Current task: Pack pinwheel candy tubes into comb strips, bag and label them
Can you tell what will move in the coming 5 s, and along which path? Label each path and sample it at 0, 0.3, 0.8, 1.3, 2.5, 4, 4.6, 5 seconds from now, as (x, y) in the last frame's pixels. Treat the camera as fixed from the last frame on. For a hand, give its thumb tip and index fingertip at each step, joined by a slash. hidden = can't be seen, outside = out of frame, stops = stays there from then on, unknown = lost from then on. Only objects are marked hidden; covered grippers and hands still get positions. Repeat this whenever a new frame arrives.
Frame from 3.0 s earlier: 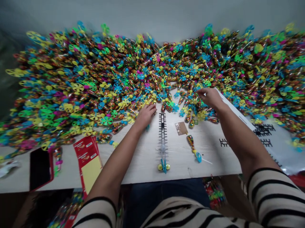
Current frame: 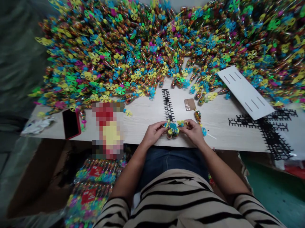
black comb strip: (169, 112) (173, 111) (175, 112) (168, 112) (165, 112) stops
candy tube with green pinwheel, pink cap: hidden hidden hidden hidden hidden hidden (139, 99) (159, 121)
candy tube with green pinwheel, pink cap: hidden hidden hidden hidden hidden (168, 62) (184, 106) (174, 122)
left hand: (167, 129)/(168, 123) (166, 128)/(167, 122) (166, 128)/(168, 125) (170, 131)/(170, 125) (168, 131)/(171, 127) (145, 42)/(146, 41) (139, 101)/(141, 100) (160, 123)/(160, 113)
right hand: (177, 128)/(180, 124) (177, 127)/(177, 125) (175, 130)/(177, 127) (183, 128)/(182, 126) (175, 127)/(173, 127) (167, 65)/(167, 68) (181, 109)/(180, 110) (174, 124)/(171, 122)

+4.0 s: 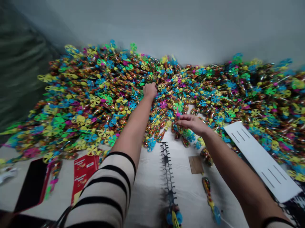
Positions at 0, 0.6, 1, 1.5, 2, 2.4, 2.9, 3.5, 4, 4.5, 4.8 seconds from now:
black comb strip: (168, 177) (168, 177) (168, 177) (168, 177) (168, 177) (168, 178) (169, 177) (173, 182) stops
candy tube with green pinwheel, pink cap: hidden (141, 170) (163, 204) (168, 209) (166, 211) (170, 209) (170, 205) (171, 208) (170, 206) stops
candy tube with green pinwheel, pink cap: (178, 117) (196, 175) (183, 200) (182, 198) (182, 200) (182, 193) (179, 201) stops
left hand: (155, 89)/(156, 87) (141, 174)/(143, 167) (165, 207)/(165, 187) (169, 215)/(172, 206) (167, 215)/(171, 204) (171, 216)/(173, 201) (170, 213)/(172, 199) (171, 215)/(173, 203) (152, 188)/(153, 174) (147, 149)/(148, 146) (153, 111)/(155, 107)
right hand: (177, 123)/(177, 123) (196, 190)/(192, 185) (186, 218)/(181, 209) (184, 213)/(180, 207) (184, 216)/(180, 210) (183, 212)/(180, 202) (183, 217)/(174, 207) (182, 218)/(176, 211) (187, 149)/(184, 145) (167, 106)/(165, 106) (176, 99)/(177, 100)

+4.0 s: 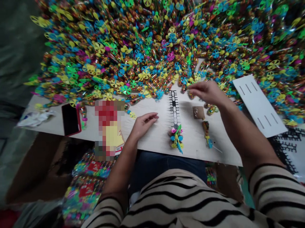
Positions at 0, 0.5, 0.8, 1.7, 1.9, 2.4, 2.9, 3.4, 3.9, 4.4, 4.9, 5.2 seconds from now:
candy tube with pink pinwheel, blue cap: hidden hidden (162, 56) (162, 107) (165, 122) (171, 125) (171, 124) (172, 123) (171, 125) (171, 125) hidden hidden
candy tube with pink pinwheel, blue cap: hidden hidden (185, 45) (192, 112) (190, 121) (183, 122) (180, 123) (178, 122) (177, 125) (177, 125) hidden hidden
candy tube with green pinwheel, yellow cap: hidden hidden hidden hidden hidden hidden hidden hidden (180, 85) (180, 74) (170, 121) (172, 120)
candy tube with blue pinwheel, yellow cap: hidden hidden hidden hidden hidden hidden hidden hidden (196, 93) (198, 106) (183, 121) (182, 120)
left hand: (158, 120)/(158, 115) (152, 92)/(153, 92) (156, 60)/(158, 56) (167, 111)/(166, 108) (167, 125)/(168, 122) (169, 128)/(172, 124) (171, 129)/(174, 123) (169, 129)/(173, 120) (179, 81)/(183, 81) (181, 76)/(179, 74) (168, 124)/(169, 120) (170, 122)/(172, 119)
right hand: (189, 92)/(187, 91) (171, 58)/(169, 60) (182, 43)/(182, 47) (188, 109)/(186, 99) (188, 123)/(185, 111) (182, 128)/(180, 124) (181, 128)/(178, 125) (184, 127)/(179, 122) (191, 97)/(194, 89) (198, 113)/(196, 111) (182, 126)/(181, 121) (181, 123)/(179, 121)

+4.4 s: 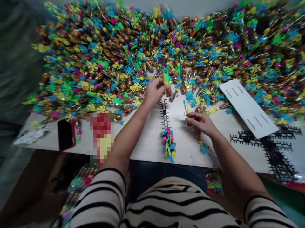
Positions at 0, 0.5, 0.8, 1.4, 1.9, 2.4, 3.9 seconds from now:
candy tube with blue pinwheel, yellow cap: (200, 140) (200, 140) (200, 140) (200, 140) (204, 130) (211, 123) (171, 124)
candy tube with green pinwheel, yellow cap: (167, 85) (161, 129) (164, 128) (165, 129) (165, 129) (165, 129) hidden
candy tube with blue pinwheel, yellow cap: (187, 113) (174, 128) (173, 128) (171, 127) (171, 127) (171, 127) hidden
pinwheel candy tube with yellow cap: hidden hidden hidden hidden hidden (179, 77) (163, 122)
left hand: (169, 86)/(167, 85) (160, 132)/(161, 129) (162, 130)/(164, 127) (158, 126)/(158, 121) (186, 85)/(185, 84) (180, 84)/(181, 79) (161, 126)/(165, 120)
right hand: (187, 120)/(186, 118) (173, 134)/(174, 129) (172, 130)/(171, 129) (187, 123)/(184, 119) (199, 131)/(201, 127) (208, 124)/(202, 118) (172, 124)/(171, 122)

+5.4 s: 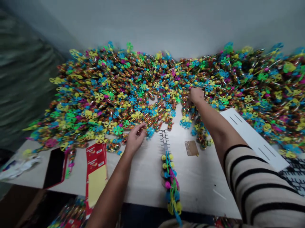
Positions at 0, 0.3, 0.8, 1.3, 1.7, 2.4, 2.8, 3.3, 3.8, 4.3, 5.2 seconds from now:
black comb strip: (168, 168) (168, 168) (168, 168) (168, 168) (168, 168) (168, 168) (168, 168) (168, 168) (168, 168) (167, 162) (164, 169)
candy tube with pink pinwheel, blue cap: hidden hidden hidden hidden hidden (165, 109) (149, 141) (156, 148) (160, 143) (161, 145) (159, 149)
candy tube with green pinwheel, pink cap: hidden hidden hidden hidden hidden (170, 104) (186, 127) (179, 153) (180, 143) (172, 144) (167, 151)
left hand: (145, 130)/(147, 125) (148, 123)/(151, 120) (151, 126)/(153, 121) (149, 126)/(152, 122) (148, 127)/(151, 122) (152, 123)/(151, 113) (152, 146)/(152, 140) (157, 151)/(157, 143) (161, 146)/(162, 139) (160, 149)/(162, 141) (159, 153)/(162, 145)
right hand: (189, 93)/(191, 92) (192, 85)/(194, 85) (159, 85)/(157, 81) (170, 92)/(173, 94) (162, 79)/(159, 76) (168, 105)/(161, 106) (181, 135)/(180, 134) (176, 156)/(176, 153) (178, 145)/(178, 141) (171, 148)/(167, 144) (166, 153)/(164, 148)

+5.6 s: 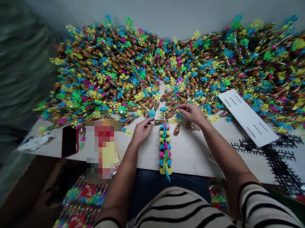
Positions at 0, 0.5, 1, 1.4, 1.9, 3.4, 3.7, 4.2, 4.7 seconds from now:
candy tube with blue pinwheel, pink cap: hidden hidden (147, 110) (145, 116) (144, 118) (161, 122) (160, 126) stops
pinwheel candy tube with pink cap: hidden hidden hidden hidden (157, 65) (168, 122) (167, 126) stops
left hand: (153, 125)/(155, 119) (162, 105)/(163, 104) (149, 108)/(147, 110) (148, 116)/(145, 117) (147, 119)/(146, 119) (160, 125)/(163, 120) (155, 121)/(158, 116) (170, 103)/(173, 101) (151, 105)/(148, 102)
right hand: (178, 111)/(176, 108) (181, 101)/(182, 99) (176, 88)/(173, 88) (167, 72)/(167, 73) (158, 70)/(159, 69) (169, 125)/(166, 124) (182, 114)/(179, 112) (188, 101)/(188, 100) (179, 88)/(178, 89)

